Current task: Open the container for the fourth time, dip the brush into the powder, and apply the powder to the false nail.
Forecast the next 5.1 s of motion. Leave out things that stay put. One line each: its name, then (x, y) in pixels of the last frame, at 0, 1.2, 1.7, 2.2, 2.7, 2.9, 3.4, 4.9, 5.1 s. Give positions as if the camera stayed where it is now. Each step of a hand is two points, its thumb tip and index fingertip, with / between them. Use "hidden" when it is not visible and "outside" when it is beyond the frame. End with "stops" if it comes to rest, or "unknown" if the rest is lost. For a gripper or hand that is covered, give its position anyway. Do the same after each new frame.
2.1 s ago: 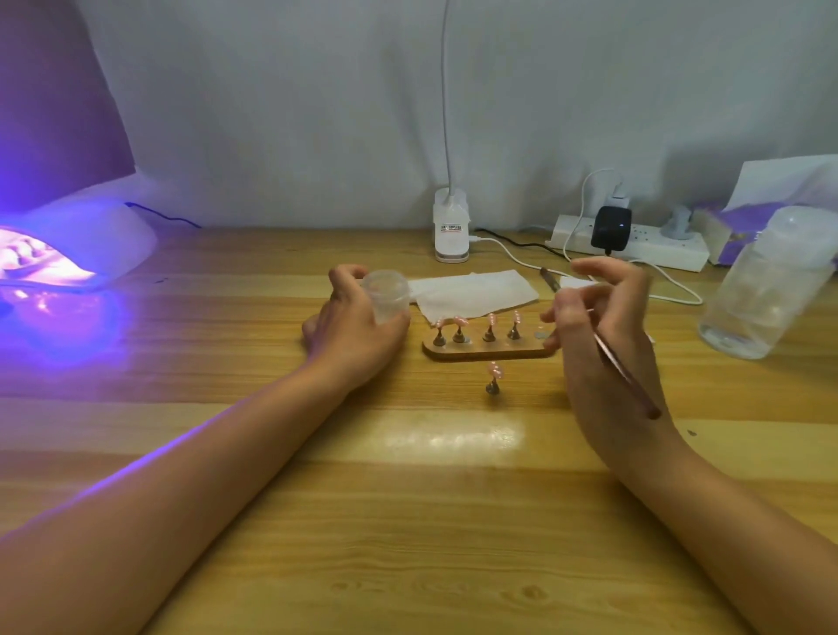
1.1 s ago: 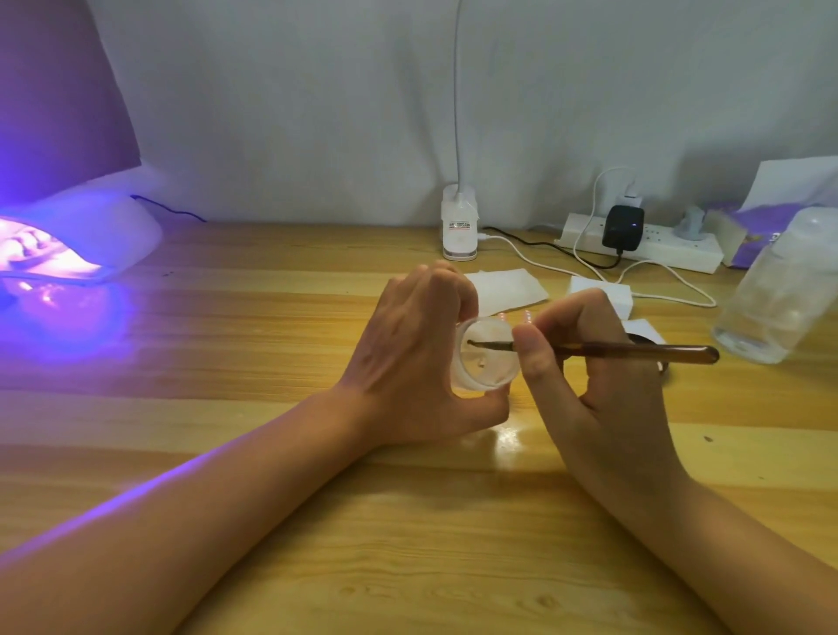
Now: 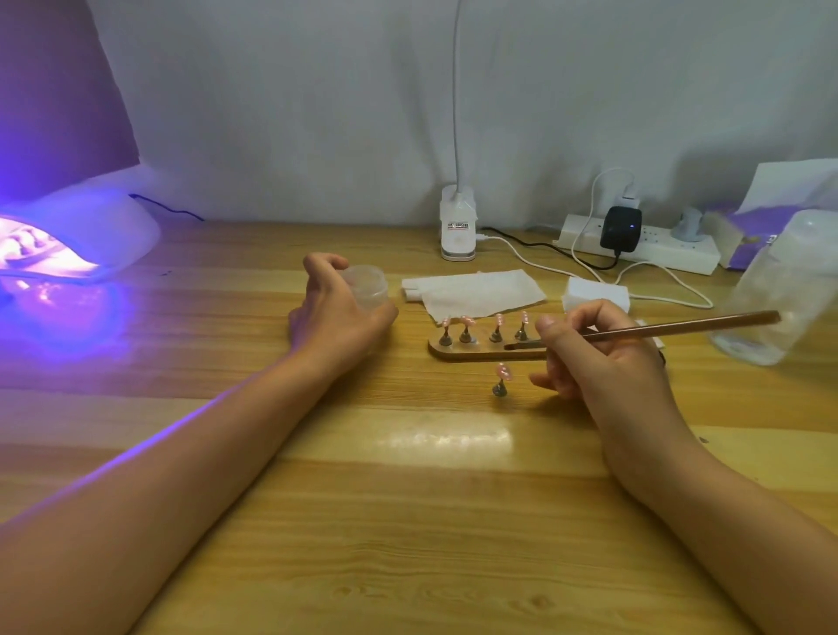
copper-handled nail brush: (642, 331) (638, 343) (632, 349) (635, 347) (642, 344) (640, 347) (633, 346) (633, 361) (625, 369)
left hand: (393, 302)/(344, 268) (497, 383)/(499, 378) (499, 384)/(491, 376) (496, 384)/(497, 382) (497, 383)/(499, 378) (498, 385)/(498, 378) (496, 384)/(499, 381) (502, 381)/(485, 375) (499, 383)/(482, 373)
right hand: (539, 314)/(550, 333) (527, 317)/(541, 343) (516, 340)/(538, 357) (523, 328)/(546, 348) (531, 343)/(553, 356) (531, 324)/(550, 345) (524, 353)/(544, 367) (516, 335)/(537, 344) (505, 342)/(525, 347)

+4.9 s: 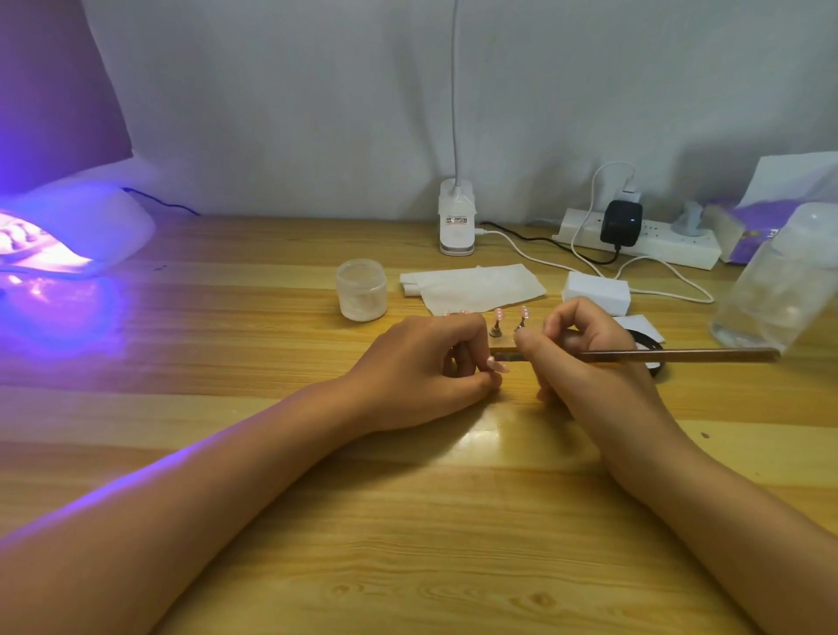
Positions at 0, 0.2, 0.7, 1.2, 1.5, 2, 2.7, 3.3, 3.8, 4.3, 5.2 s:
right hand: (516, 330)/(538, 338) (505, 337)/(525, 342) (527, 326)/(544, 330) (522, 345)/(532, 338) (510, 327)/(528, 331) (524, 341)/(531, 336) (522, 334)/(531, 330) (520, 343)/(527, 336) (509, 354)/(517, 342) (512, 327)/(523, 328) (507, 333)/(518, 336)

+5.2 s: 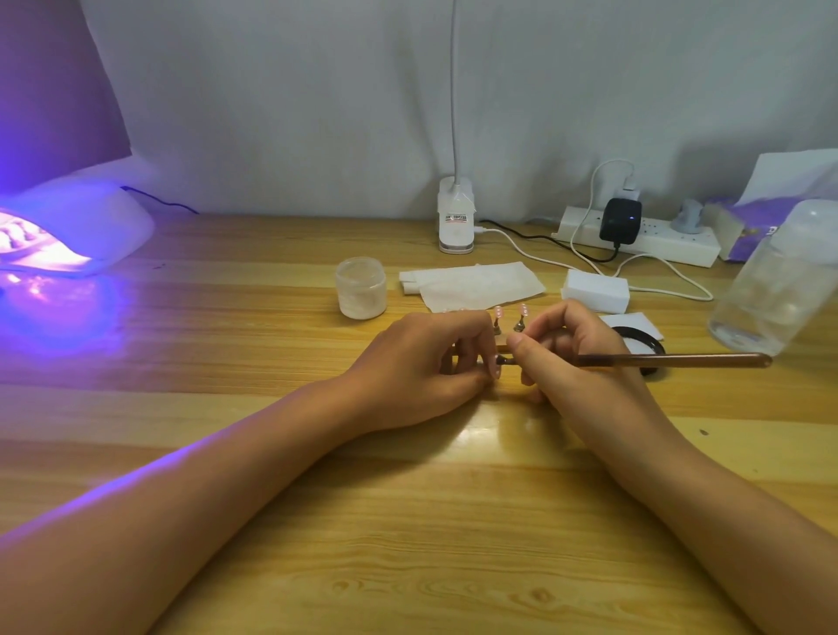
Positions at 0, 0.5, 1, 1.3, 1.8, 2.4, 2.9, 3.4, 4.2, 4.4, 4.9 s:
copper-handled nail brush: (634, 360) (635, 360) (639, 361) (646, 359) (619, 380) (570, 390) (578, 391) (609, 359) (598, 357) (646, 330) (674, 357)
pink false nail on metal peg: (495, 368) (494, 366) (495, 364) (494, 361) (497, 356) (494, 347) (503, 334) (555, 302) (557, 323) stops
left hand: (488, 371)/(496, 368) (490, 371)/(491, 368) (491, 369)/(485, 365) (494, 366)/(491, 365) (495, 362)/(495, 359) (489, 358)/(488, 351) (501, 346)/(496, 335) (465, 328)/(457, 292) (471, 350)/(473, 305) (477, 347)/(472, 298) (400, 300)/(337, 251)
right hand: (506, 330)/(518, 333) (504, 334)/(514, 336) (505, 334)/(513, 334) (515, 336)/(518, 333) (506, 320)/(518, 318) (488, 351)/(501, 311) (494, 343)/(510, 304) (544, 303)/(572, 269) (546, 328)/(563, 294) (607, 293)/(612, 271) (595, 361)/(643, 326)

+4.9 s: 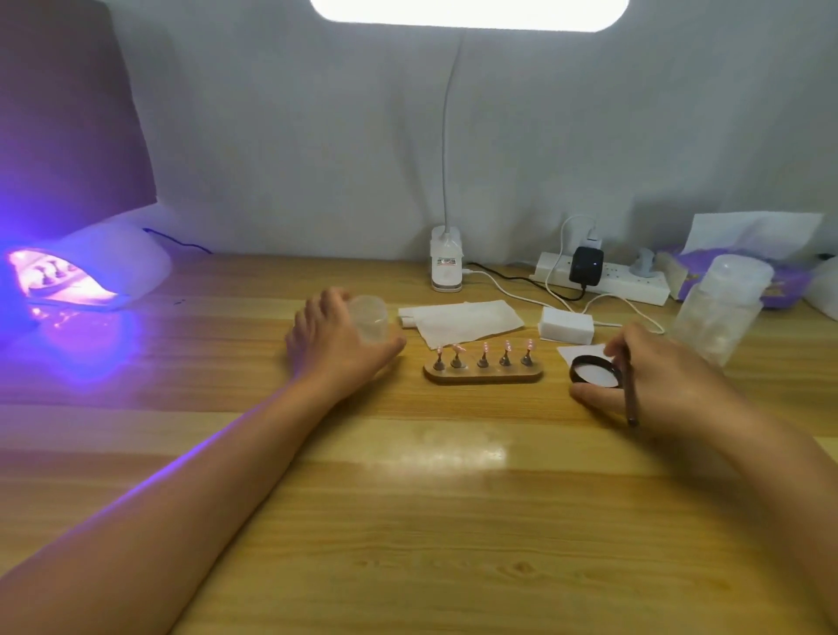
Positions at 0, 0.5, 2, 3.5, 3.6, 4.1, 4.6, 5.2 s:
small translucent jar: (368, 319) (444, 318) (505, 380) (398, 308) (403, 315) (413, 328) stops
copper-handled nail brush: (628, 380) (604, 386) (601, 402) (659, 350) (642, 332) (572, 325) (532, 338) (537, 341)
pink false nail on metal peg: (528, 354) (528, 354) (528, 354) (528, 354) (528, 354) (528, 354) (528, 353) (638, 395)
wooden holder with false nails: (483, 372) (483, 372) (483, 372) (483, 372) (483, 372) (483, 372) (486, 373) (564, 402)
black jar lid: (596, 374) (559, 358) (527, 360) (399, 284) (404, 292) (413, 306) stops
left hand: (400, 332)/(345, 290) (469, 343)/(436, 280) (525, 400)/(506, 317) (424, 314)/(389, 272) (426, 321)/(397, 277) (417, 331)/(385, 296) (467, 380)/(451, 346) (540, 420)/(546, 374)
right hand: (565, 384)/(603, 354) (542, 385)/(562, 334) (518, 348)/(536, 337) (611, 305)/(626, 296) (624, 310)/(618, 291) (559, 329)/(559, 316) (528, 299)/(505, 301) (625, 430)/(614, 384)

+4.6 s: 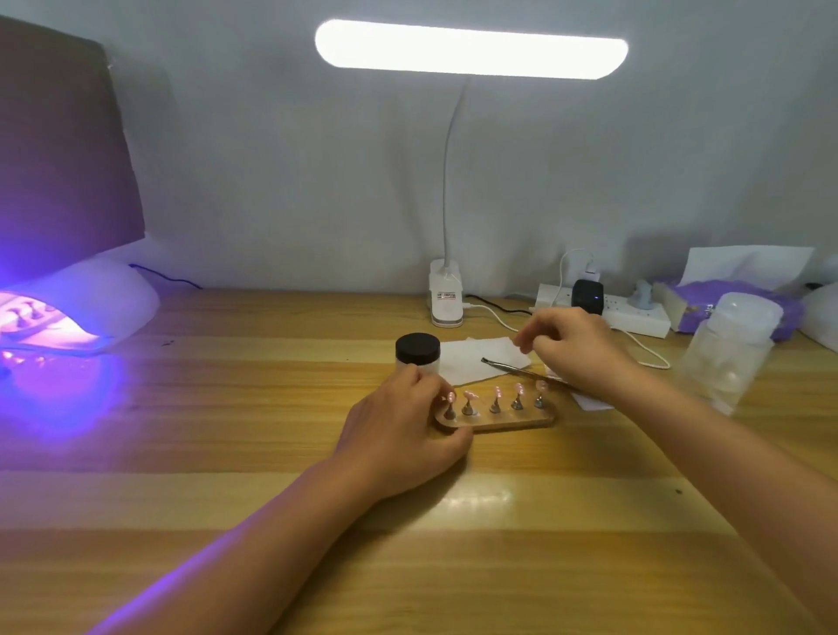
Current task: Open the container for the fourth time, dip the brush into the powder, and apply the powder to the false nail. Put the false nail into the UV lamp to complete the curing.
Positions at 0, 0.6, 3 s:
pink false nail on metal peg: (540, 395) (664, 445) hidden
wooden holder with false nails: (495, 416) (583, 449) outside
left hand: (479, 427)/(459, 389) (566, 478)/(568, 426) unknown
right hand: (535, 338)/(512, 340) (655, 486)/(637, 433) unknown

